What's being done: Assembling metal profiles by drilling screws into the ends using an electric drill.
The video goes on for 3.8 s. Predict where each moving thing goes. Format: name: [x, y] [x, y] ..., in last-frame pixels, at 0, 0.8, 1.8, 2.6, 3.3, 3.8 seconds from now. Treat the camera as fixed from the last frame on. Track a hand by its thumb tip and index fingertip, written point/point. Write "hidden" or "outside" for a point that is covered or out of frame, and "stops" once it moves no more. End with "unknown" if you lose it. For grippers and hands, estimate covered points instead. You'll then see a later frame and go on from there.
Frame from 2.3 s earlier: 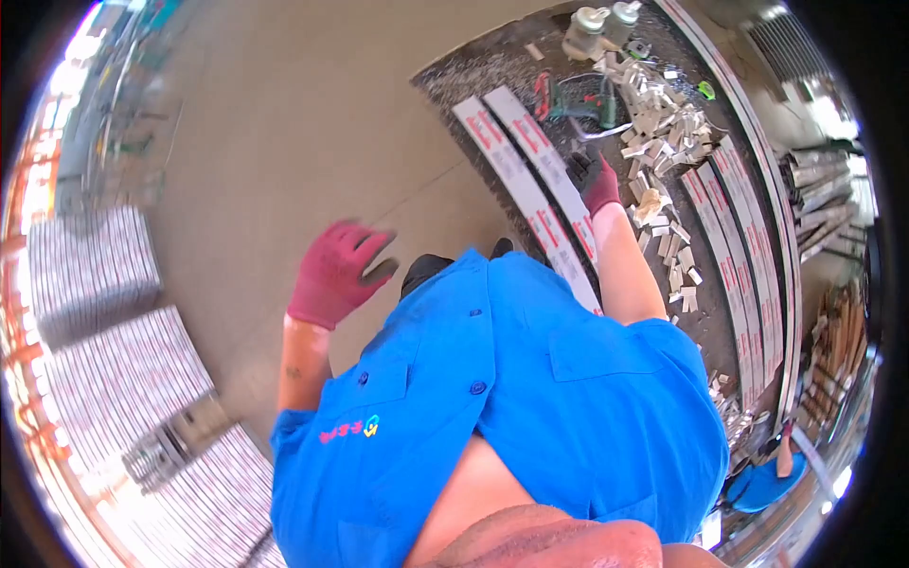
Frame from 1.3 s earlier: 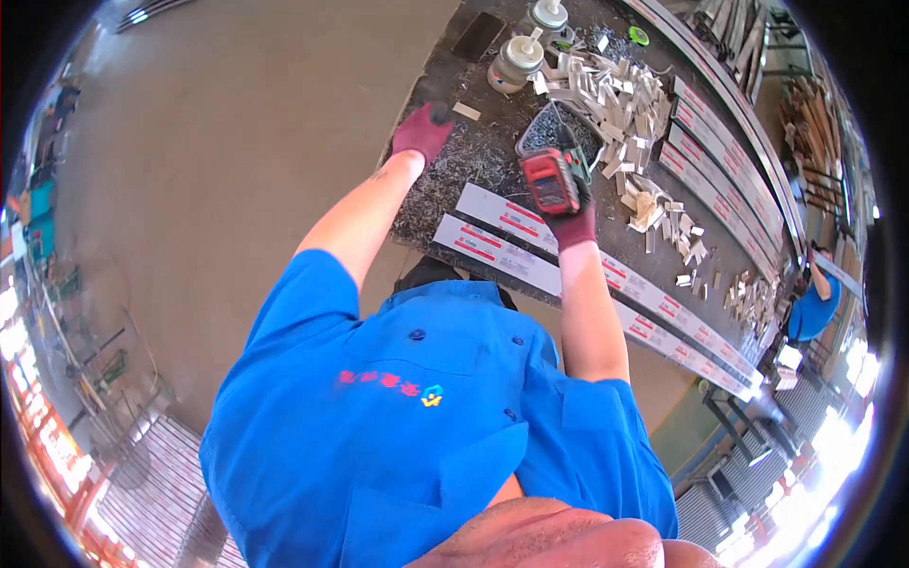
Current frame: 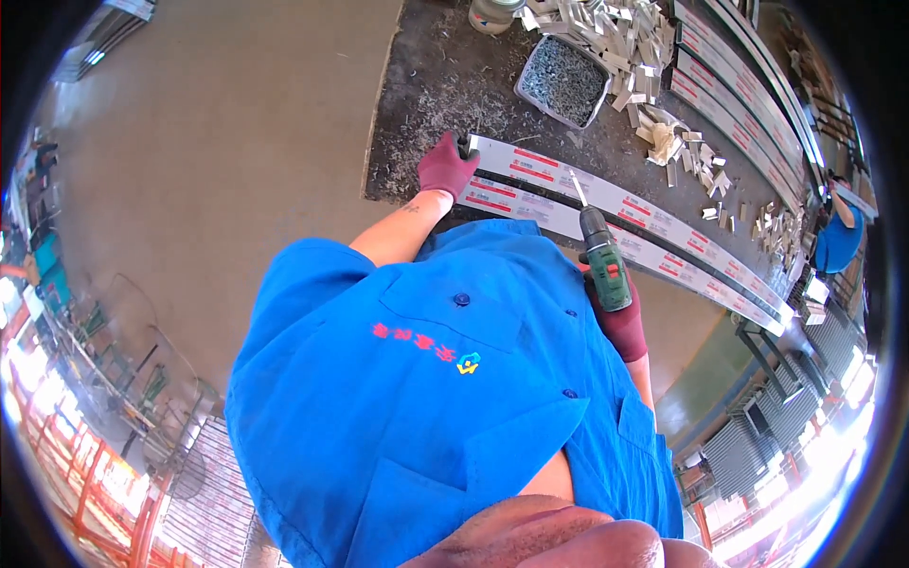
green cordless drill: [605, 264] [596, 287] [588, 299] [558, 245] [544, 246] [529, 200]
small screw: hidden hidden hidden [496, 141] [469, 152] [470, 146]
left hand: [478, 155]/[453, 140] [444, 38]/[417, 37] [486, 44]/[463, 49] [474, 129]/[483, 128] [458, 162]/[466, 153] [482, 160]/[462, 154]
right hand: [585, 285]/[595, 252] [576, 305]/[592, 274] [564, 315]/[584, 287] [548, 265]/[560, 216] [543, 265]/[548, 210] [533, 224]/[536, 175]

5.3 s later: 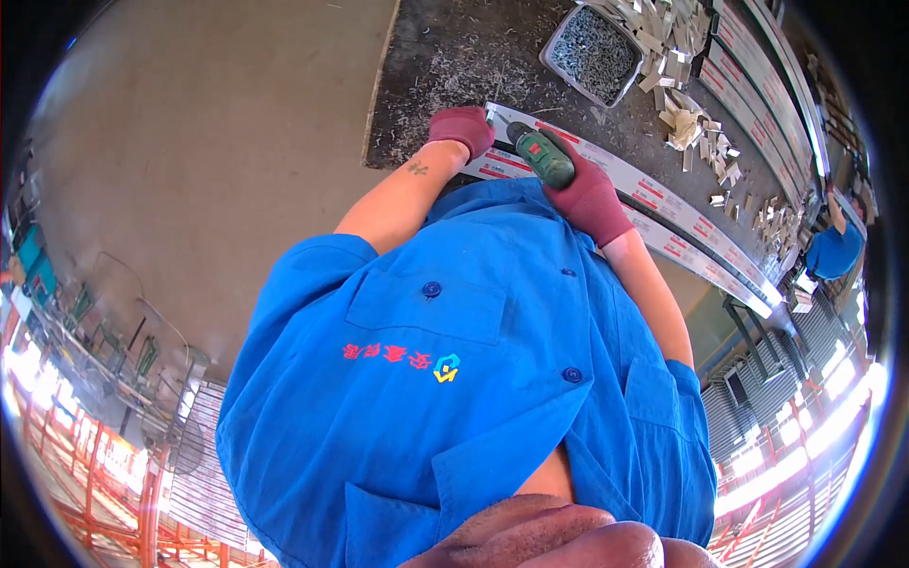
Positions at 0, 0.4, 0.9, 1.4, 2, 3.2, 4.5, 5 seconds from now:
green cordless drill: [543, 155] [534, 140] [523, 148] [521, 154] [527, 152] [520, 157] [561, 199] [543, 220]
long metal profile with red labels: [645, 190] [647, 189] [648, 192] [649, 191] [645, 188] [649, 184] [651, 203] [651, 212]
left hand: [492, 126]/[479, 124] [493, 126]/[479, 126] [488, 136]/[480, 135] [489, 137]/[480, 133] [488, 137]/[477, 133] [490, 136]/[476, 131] [491, 134]/[467, 113] [466, 145]/[476, 134]
right hand: [544, 178]/[547, 130] [533, 159]/[538, 119] [533, 165]/[529, 124] [529, 167]/[523, 130] [532, 164]/[527, 126] [526, 166]/[523, 130] [562, 220]/[565, 170] [547, 240]/[545, 193]

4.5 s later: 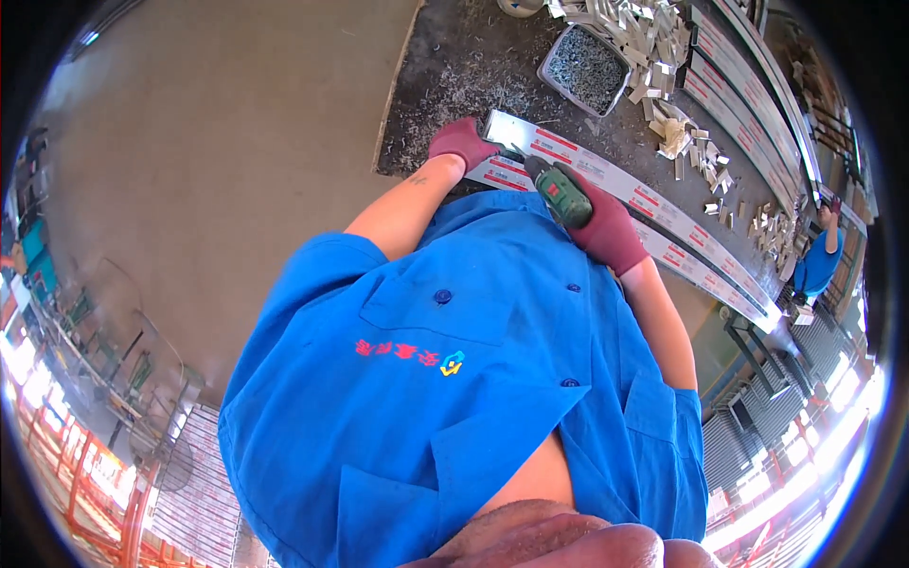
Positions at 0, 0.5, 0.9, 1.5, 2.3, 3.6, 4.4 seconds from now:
green cordless drill: [561, 193] [545, 213] [542, 214] [545, 194] [534, 174] [546, 191] [535, 169]
small screw: hidden [478, 154] [479, 157] [490, 142] [487, 135] [485, 148] [492, 131]
left hand: [494, 147]/[471, 129] [470, 154]/[480, 144] [472, 154]/[479, 143] [489, 153]/[485, 158] [488, 150]/[475, 137] [476, 138]/[490, 144] [491, 148]/[475, 141]
right hand: [562, 213]/[563, 166] [550, 233]/[546, 187] [547, 232]/[544, 185] [547, 214]/[549, 166] [539, 196]/[539, 151] [549, 209]/[545, 165] [541, 185]/[536, 148]

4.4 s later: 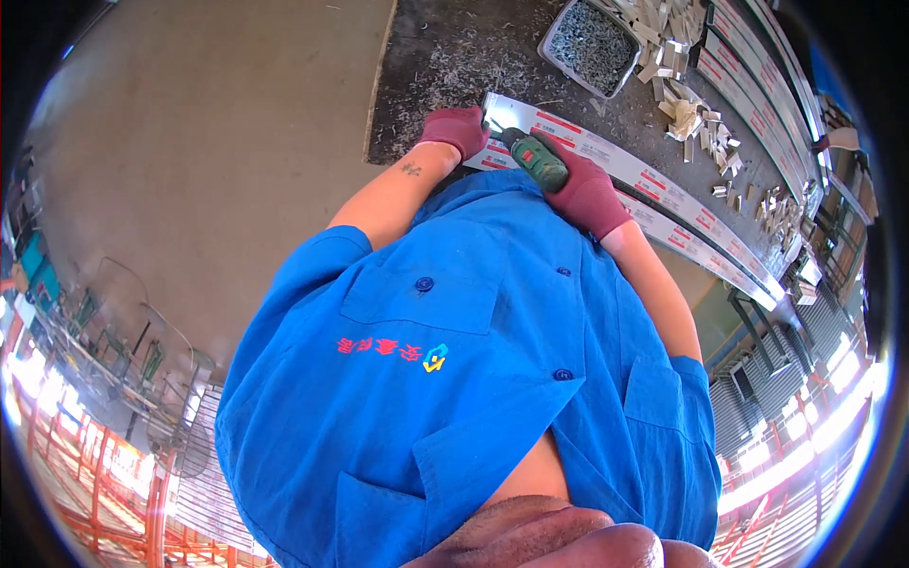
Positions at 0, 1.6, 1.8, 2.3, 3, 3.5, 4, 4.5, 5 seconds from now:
green cordless drill: [537, 160] [517, 158] [517, 160] [515, 159] [534, 166] [641, 250] [656, 308] [644, 304] [659, 310]
left hand: [489, 130]/[472, 121] [490, 132]/[472, 128] [490, 134]/[473, 130] [491, 132]/[474, 129] [484, 127]/[471, 127] [515, 97]/[498, 68] [545, 51]/[552, 27] [553, 38]/[544, 18] [557, 56]/[555, 34]
right hand: [542, 178]/[538, 137] [525, 161]/[520, 142] [526, 160]/[519, 138] [526, 159]/[517, 135] [548, 169]/[523, 136] [620, 257]/[642, 225] [635, 306]/[645, 291] [624, 306]/[636, 291] [640, 308]/[666, 281]

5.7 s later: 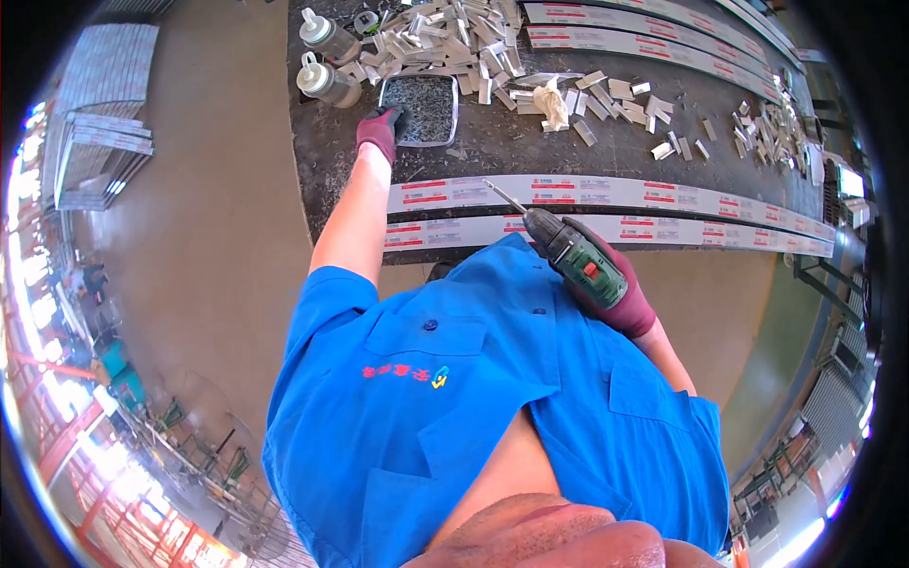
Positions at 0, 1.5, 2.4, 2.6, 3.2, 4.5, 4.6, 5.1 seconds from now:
green cordless drill: [578, 261] [587, 241] [612, 246] [613, 252] [576, 251] [398, 247] stops
small metal bracket: hidden hidden hidden hidden [435, 140] [385, 234] stops
small screw: hidden [492, 164] [542, 153] [548, 157] [489, 173] hidden hidden hidden
left hand: [396, 106]/[397, 104] [481, 161]/[493, 157] [487, 102]/[459, 89] [486, 100]/[463, 90] [428, 145]/[430, 145] [391, 239]/[380, 234] stops
right hand: [571, 280]/[568, 224] [583, 258]/[575, 206] [593, 259]/[601, 215] [598, 263]/[608, 218] [559, 273]/[562, 228] [406, 265]/[391, 229] [406, 263]/[391, 228] [404, 258]/[387, 227]

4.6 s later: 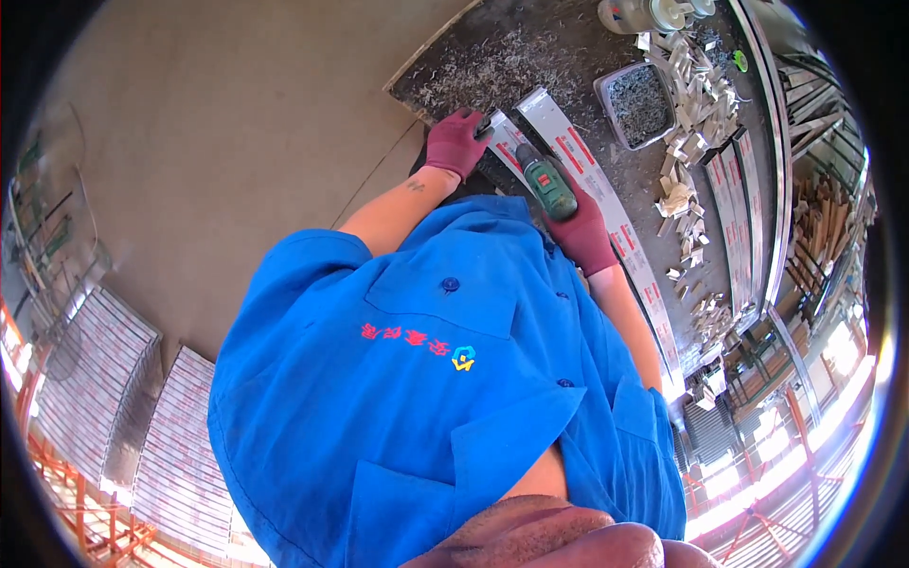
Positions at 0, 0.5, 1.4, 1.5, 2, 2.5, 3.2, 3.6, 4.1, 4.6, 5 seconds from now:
green cordless drill: [547, 185] [543, 176] [527, 168] [525, 165] [518, 162] [518, 162] [520, 161] [518, 163] [519, 163] [518, 161] [529, 165]
right hand: [541, 205]/[554, 162] [540, 197]/[548, 153] [525, 185]/[533, 143] [524, 183]/[533, 141] [520, 176]/[525, 139] [520, 178]/[520, 136] [525, 174]/[524, 139] [523, 173]/[524, 140] [527, 173]/[524, 138] [526, 172]/[521, 138] [543, 173]/[528, 138]

